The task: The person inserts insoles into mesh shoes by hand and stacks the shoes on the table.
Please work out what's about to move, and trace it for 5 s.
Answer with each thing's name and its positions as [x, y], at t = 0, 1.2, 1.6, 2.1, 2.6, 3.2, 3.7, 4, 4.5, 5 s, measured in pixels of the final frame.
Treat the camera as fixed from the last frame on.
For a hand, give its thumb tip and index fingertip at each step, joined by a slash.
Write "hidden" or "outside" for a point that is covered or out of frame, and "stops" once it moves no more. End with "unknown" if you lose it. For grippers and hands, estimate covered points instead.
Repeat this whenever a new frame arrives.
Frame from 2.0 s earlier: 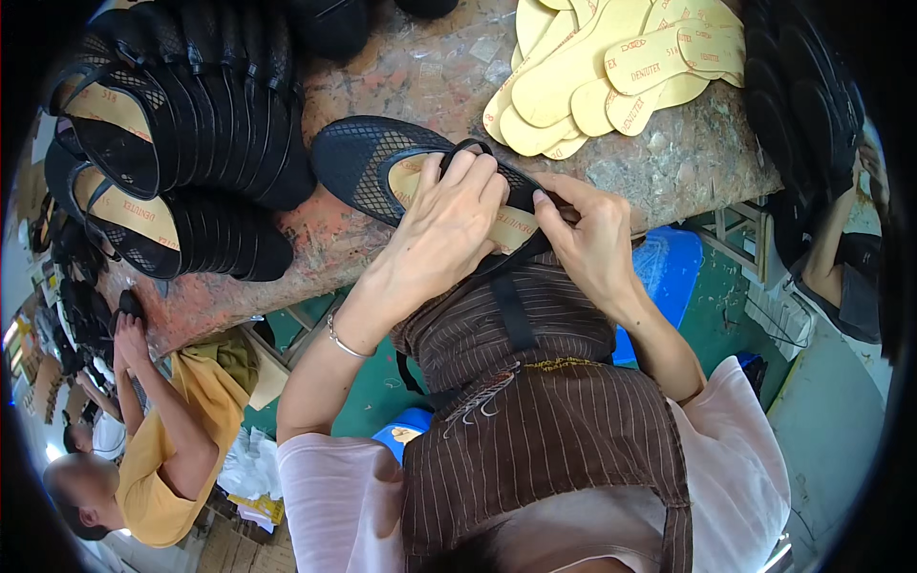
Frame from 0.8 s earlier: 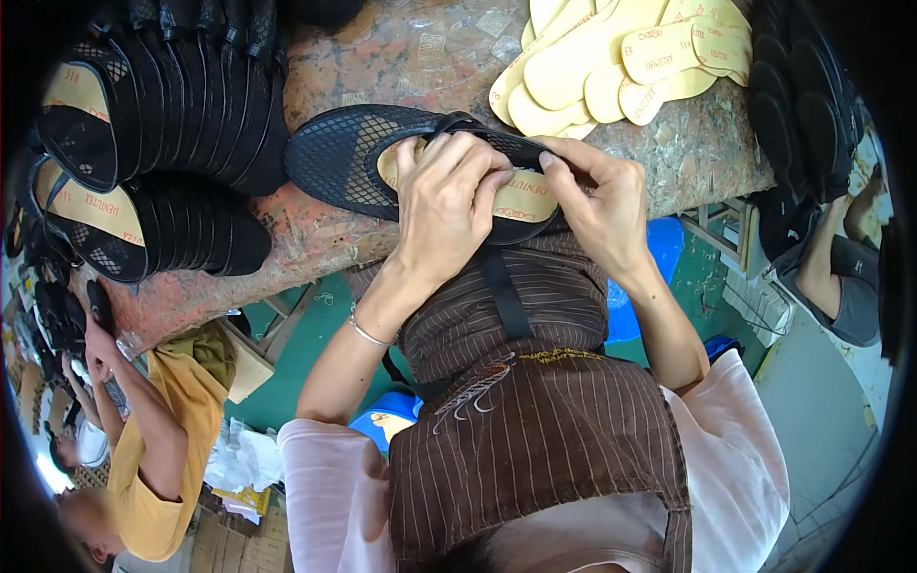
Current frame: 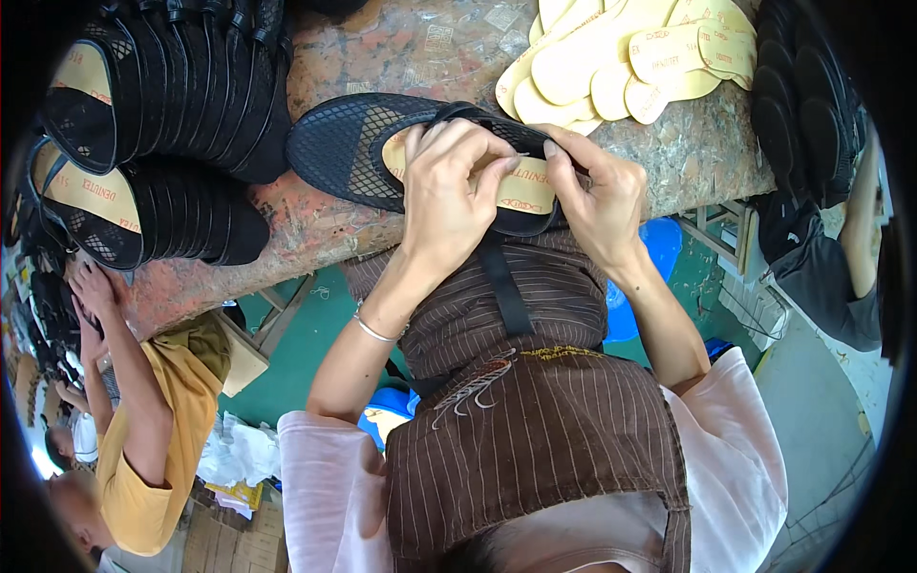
black mesh shoe: [426, 160] [417, 165] [444, 167] hidden outside outside stops
black mesh shoe: hidden hidden hidden hidden hidden hidden [747, 300] [422, 178] [407, 189] [407, 174]
yellow insole: [470, 172] [457, 173] [473, 174] hidden outside outside stops
yellow insole: hidden hidden hidden [670, 52] [722, 79] [730, 84] [643, 57] [667, 54] [460, 181] [442, 177]
left hand: [508, 164]/[502, 163] [485, 222]/[465, 171] [593, 256]/[537, 208] unknown
right hand: [552, 150]/[546, 128] [540, 153]/[525, 128] [586, 134]/[584, 114] [670, 28]/[711, 56] [718, 90]/[728, 85] [730, 106]/[733, 98] [670, 131]/[676, 75] [717, 187]/[722, 125] [540, 212]/[508, 185] [487, 218]/[474, 195]

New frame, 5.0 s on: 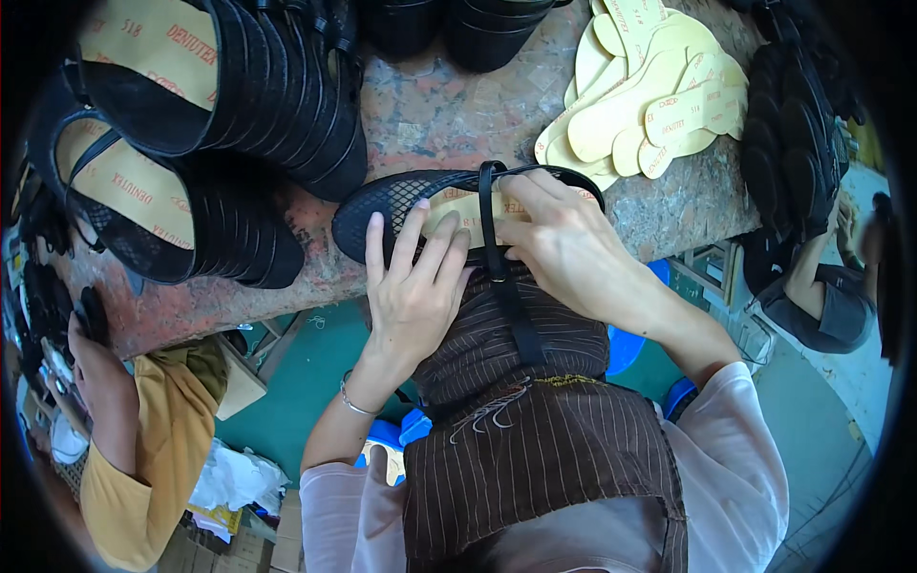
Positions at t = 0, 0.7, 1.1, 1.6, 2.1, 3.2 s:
black mesh shoe: [466, 212] [476, 211] [475, 207] [478, 214] [555, 215] hidden
yellow insole: [480, 215] [502, 220] [502, 221] [499, 221] [509, 216] hidden
left hand: [465, 273]/[463, 237] [463, 275]/[473, 255] [463, 276]/[484, 247] [454, 267]/[498, 227] [603, 238]/[570, 204] unknown
right hand: [520, 255]/[510, 234] [577, 214]/[575, 161] [576, 207]/[582, 182] [578, 197]/[570, 176] [705, 122]/[710, 136] [684, 174]/[698, 131]

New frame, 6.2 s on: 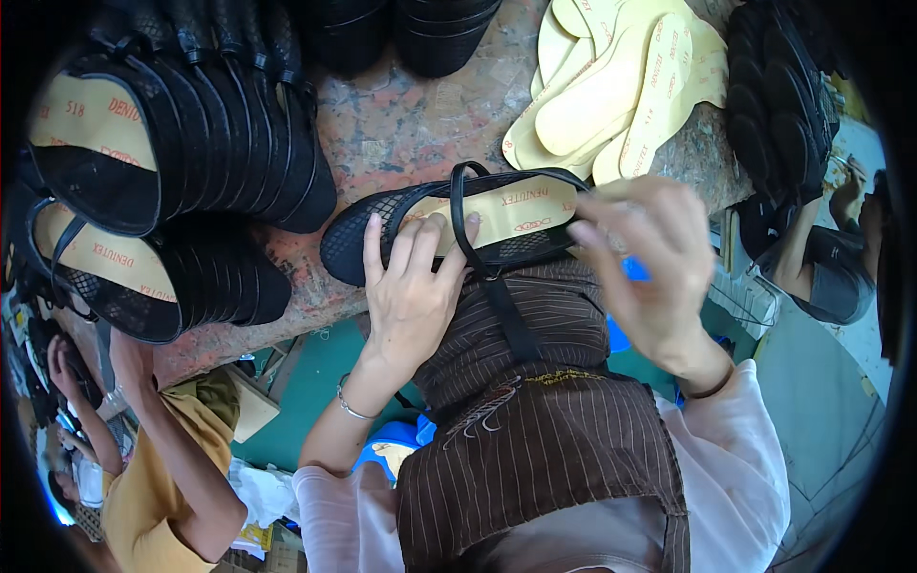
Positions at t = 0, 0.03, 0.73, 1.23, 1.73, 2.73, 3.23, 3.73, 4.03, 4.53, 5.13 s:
black mesh shoe: [458, 225] [459, 225] [461, 223] [457, 226] [513, 233] hidden outside hidden hidden hidden hidden
black mesh shoe: outside outside outside outside outside outside outside outside hidden [480, 187] [478, 198]
yellow insole: [487, 213] [487, 214] [493, 213] [490, 216] [511, 220] outside outside outside outside hidden hidden
yellow insole: hidden hidden hidden hidden hidden [694, 108] [674, 109] [689, 118] [702, 125] [686, 85] [551, 203]
left hand: [455, 272]/[482, 219] [453, 272]/[480, 217] [450, 266]/[483, 224] [450, 263]/[479, 227] [585, 238]/[529, 217] unknown
right hand: [581, 244]/[590, 207] [592, 231]/[606, 191] [557, 193]/[563, 154] [543, 183]/[558, 166] [649, 127]/[662, 124] [711, 155]/[668, 113] [692, 152]/[657, 152] [717, 170]/[676, 148] [730, 183]/[685, 153] [750, 204]/[721, 161] [584, 247]/[577, 218]

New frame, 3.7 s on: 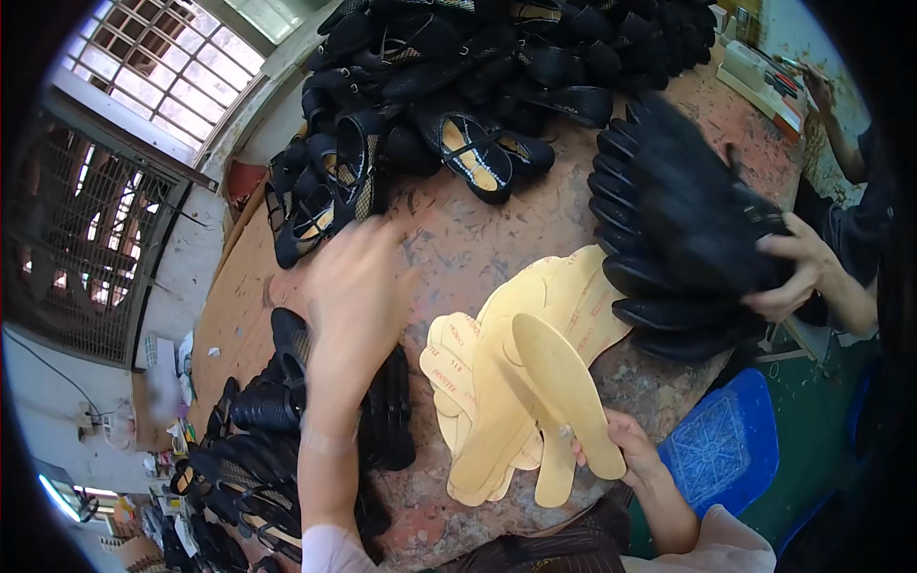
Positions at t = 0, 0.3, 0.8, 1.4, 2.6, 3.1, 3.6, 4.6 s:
black mesh shoe: [470, 155] [448, 174] [431, 520] [438, 522] [444, 527] [446, 524] [451, 528] [444, 528]
yellow insole: [567, 394] [598, 372] [475, 445] [471, 518] [474, 522] [473, 516] [482, 517] [482, 516]
left hand: [415, 288]/[397, 250] [500, 226]/[480, 206] [511, 502]/[480, 500] [444, 530]/[405, 493] [459, 538]/[415, 507] [479, 548]/[459, 523] [471, 539]/[483, 513] [486, 528]/[470, 507]
right hand: [608, 421]/[573, 423] [650, 400]/[597, 408] [556, 496]/[538, 467] [500, 535]/[482, 525] [486, 536]/[472, 526] [483, 532]/[476, 518] [515, 518]/[515, 479] [519, 512]/[510, 488]

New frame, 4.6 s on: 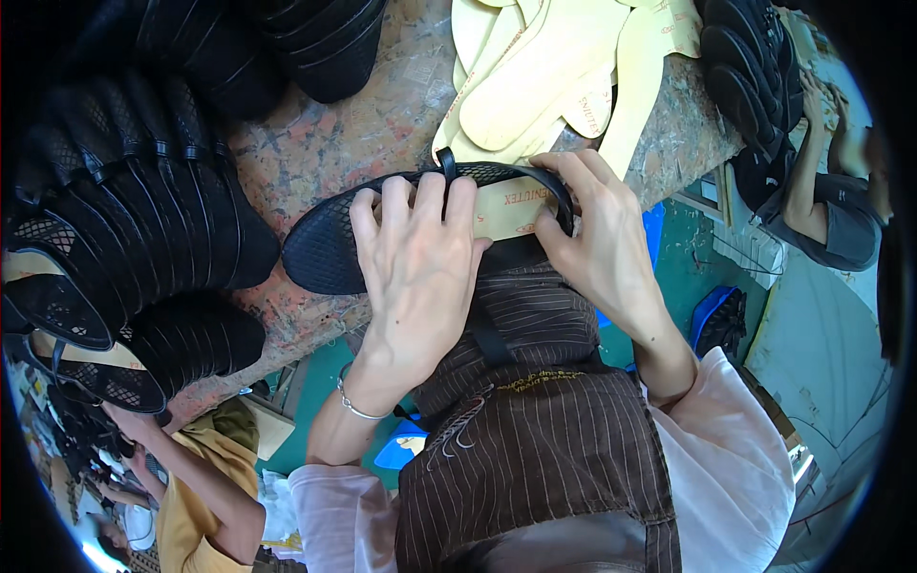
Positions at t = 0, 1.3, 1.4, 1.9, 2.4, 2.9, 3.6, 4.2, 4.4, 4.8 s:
black mesh shoe: [430, 226] [426, 225] [425, 226] [421, 223] [473, 248] hidden hidden hidden hidden hidden
black mesh shoe: hidden hidden hidden hidden hidden hidden hidden [509, 128] [399, 211] [413, 219]
yellow insole: [480, 212] [480, 209] [478, 210] [477, 203] [440, 241] hidden hidden hidden hidden hidden
yellow insole: [635, 93] [635, 93] [635, 93] [635, 93] [626, 107] [668, 112] [666, 83] [758, 124] [636, 166] [465, 217]
left hand: [476, 239]/[467, 191] [471, 189]/[457, 193] [473, 188]/[454, 192] [478, 218]/[452, 190] [601, 273]/[554, 248] outside unknown
right hand: [553, 211]/[546, 165] [542, 196]/[548, 167] [542, 191]/[547, 167] [536, 195]/[536, 154] [599, 123]/[646, 91] [665, 136]/[660, 113] [683, 130]/[642, 118] [774, 213]/[763, 154] [694, 213]/[686, 174] [516, 235]/[483, 214]

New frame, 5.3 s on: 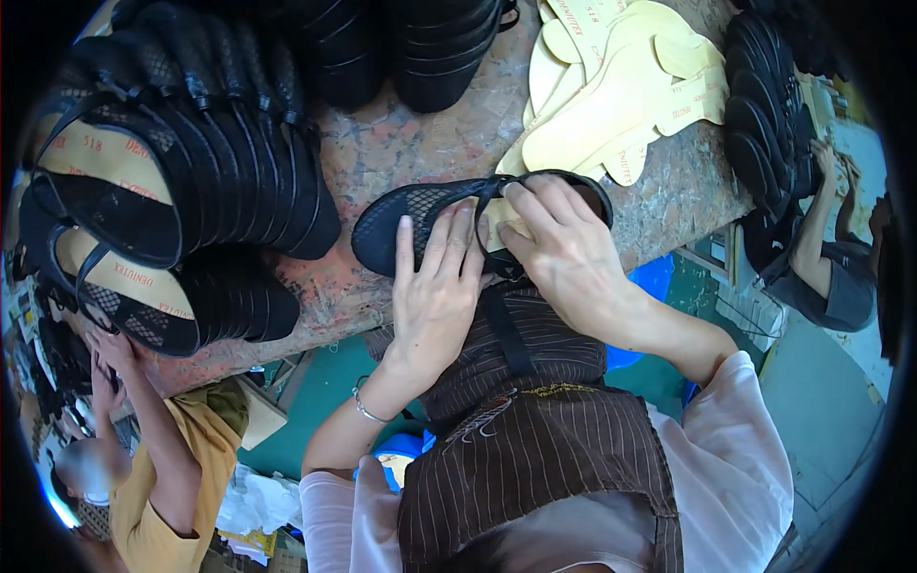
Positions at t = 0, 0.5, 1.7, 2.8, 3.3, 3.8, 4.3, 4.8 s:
black mesh shoe: [480, 225] [478, 226] [488, 223] hidden hidden outside outside outside
black mesh shoe: outside outside outside outside outside outside outside [653, 247]
yellow insole: [509, 222] [516, 215] [494, 235] hidden hidden outside outside outside
yellow insole: hidden hidden hidden [632, 163] [637, 123] [688, 123] [714, 153] [726, 130]
left hand: [484, 280]/[483, 223] [492, 284]/[477, 217] [626, 206]/[571, 209] outside outside [422, 7]/outside outside [679, 302]/[674, 287]
right hand: [535, 250]/[512, 223] [580, 211]/[588, 161] [695, 90]/[689, 71] [643, 190]/[668, 156] [630, 199]/[653, 156] [702, 182]/[700, 156] [734, 209]/[703, 180] [747, 227]/[708, 193]

